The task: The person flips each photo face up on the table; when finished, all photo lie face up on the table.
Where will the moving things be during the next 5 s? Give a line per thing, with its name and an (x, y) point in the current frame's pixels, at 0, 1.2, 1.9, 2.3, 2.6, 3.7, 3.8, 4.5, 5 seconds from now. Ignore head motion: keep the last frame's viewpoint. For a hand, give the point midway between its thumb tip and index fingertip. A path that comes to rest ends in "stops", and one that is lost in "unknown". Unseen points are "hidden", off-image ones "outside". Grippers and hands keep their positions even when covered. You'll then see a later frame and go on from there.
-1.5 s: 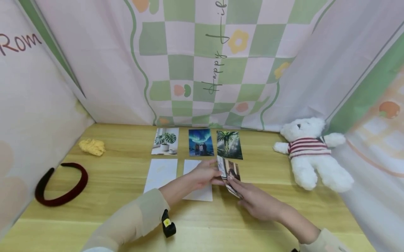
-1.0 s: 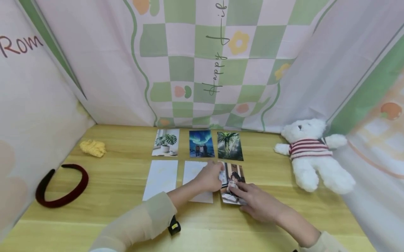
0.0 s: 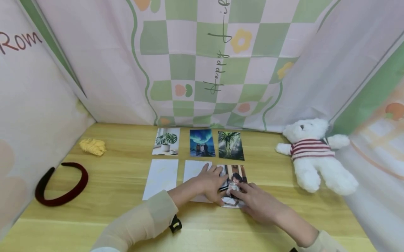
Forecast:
left hand: (236, 189) (237, 189) (202, 181) (199, 183) (200, 183) (199, 183) (199, 183) (199, 183) (194, 183)
right hand: (242, 200) (239, 184) (216, 173) (215, 173) (215, 174) (214, 174) (215, 173) (220, 169) (220, 170)

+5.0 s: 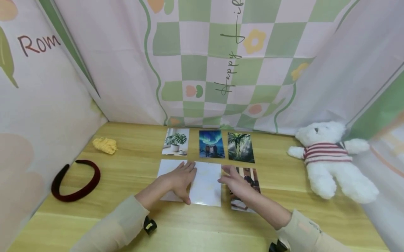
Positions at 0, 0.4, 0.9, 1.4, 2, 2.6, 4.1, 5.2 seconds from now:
left hand: (203, 184) (203, 185) (209, 184) (216, 180) (219, 165) (220, 162) (204, 170) (212, 186)
right hand: (229, 172) (232, 170) (234, 167) (233, 168) (222, 174) (219, 174) (218, 193) (220, 197)

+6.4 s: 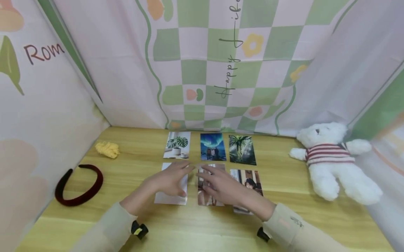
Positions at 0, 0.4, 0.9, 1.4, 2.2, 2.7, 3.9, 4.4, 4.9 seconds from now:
left hand: (199, 180) (179, 180) (170, 187) (171, 187) (170, 187) (173, 186) (183, 171) (183, 165) (178, 160)
right hand: (207, 180) (192, 175) (188, 175) (190, 172) (195, 167) (195, 165) (186, 173) (182, 173) (178, 185)

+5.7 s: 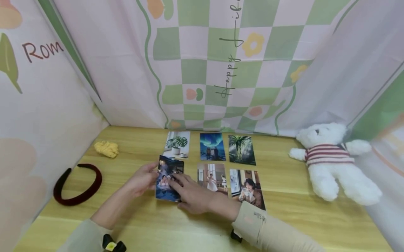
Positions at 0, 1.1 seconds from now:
left hand: (169, 168) (174, 180)

